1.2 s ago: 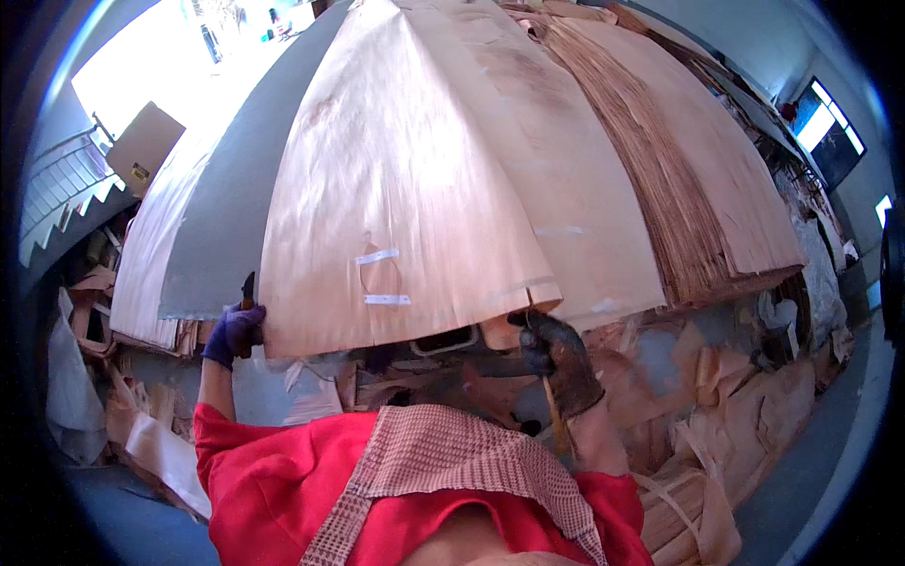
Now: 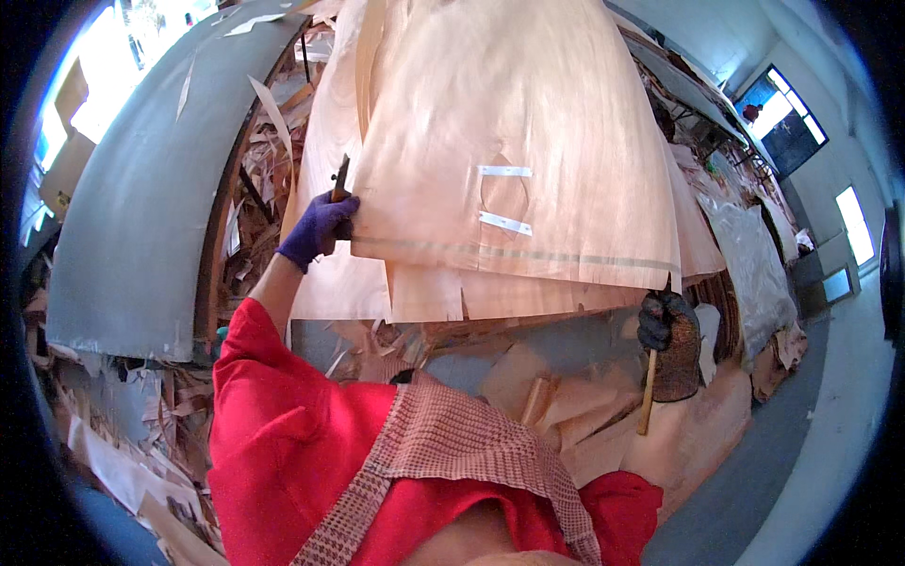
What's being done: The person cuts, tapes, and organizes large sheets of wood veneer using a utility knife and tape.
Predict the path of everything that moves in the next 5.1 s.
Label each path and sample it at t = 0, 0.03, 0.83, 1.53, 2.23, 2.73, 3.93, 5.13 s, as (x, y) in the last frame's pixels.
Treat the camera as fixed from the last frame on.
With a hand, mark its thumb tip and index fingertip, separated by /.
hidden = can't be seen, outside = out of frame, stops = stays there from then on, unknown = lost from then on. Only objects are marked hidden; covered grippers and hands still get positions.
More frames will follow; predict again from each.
veneer sheet with two white tape patches: (509, 134) (527, 133) (493, 146) (480, 181) (483, 150) (490, 169) (482, 167) (471, 170)
wide pinkish veneer sheet: (331, 149) (331, 149) (331, 149) (331, 149) (331, 149) (331, 149) (352, 219) (363, 225)
long narrow veneer strip: (369, 57) (369, 57) (369, 57) (364, 147) (300, 137) (205, 386) hidden hidden
small dark utility knife: (341, 181) (355, 180) (371, 198) (379, 224) hidden hidden (271, 349) (280, 310)
long wooden-handled blade tool: (651, 371) (667, 363) (625, 337) (611, 327) (622, 308) (625, 297) (604, 337) (613, 302)
left hand: (360, 200)/(358, 206) (366, 198)/(364, 204) (384, 213)/(380, 218) (385, 231)/(382, 238) (267, 286)/(269, 282) (258, 491)/(254, 489) (286, 341)/(282, 334) (298, 308)/(296, 306)
right hand: (669, 293)/(660, 309) (675, 287)/(666, 303) (630, 280)/(626, 288) (604, 289)/(597, 295) (607, 271)/(605, 272) (602, 254)/(608, 257) (592, 287)/(593, 289) (596, 264)/(603, 265)

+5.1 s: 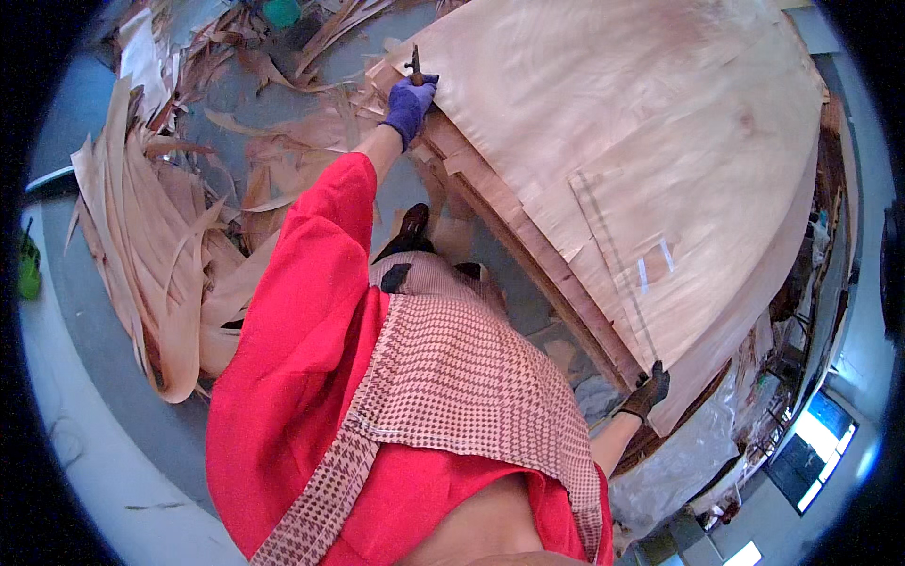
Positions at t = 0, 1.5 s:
veneer sheet with two white tape patches: (707, 191) (687, 242)
wide pinkish veneer sheet: (573, 92) (542, 159)
small dark utility knife: (416, 68) (444, 131)
left hand: (434, 84)/(435, 80) (453, 148)/(457, 144)

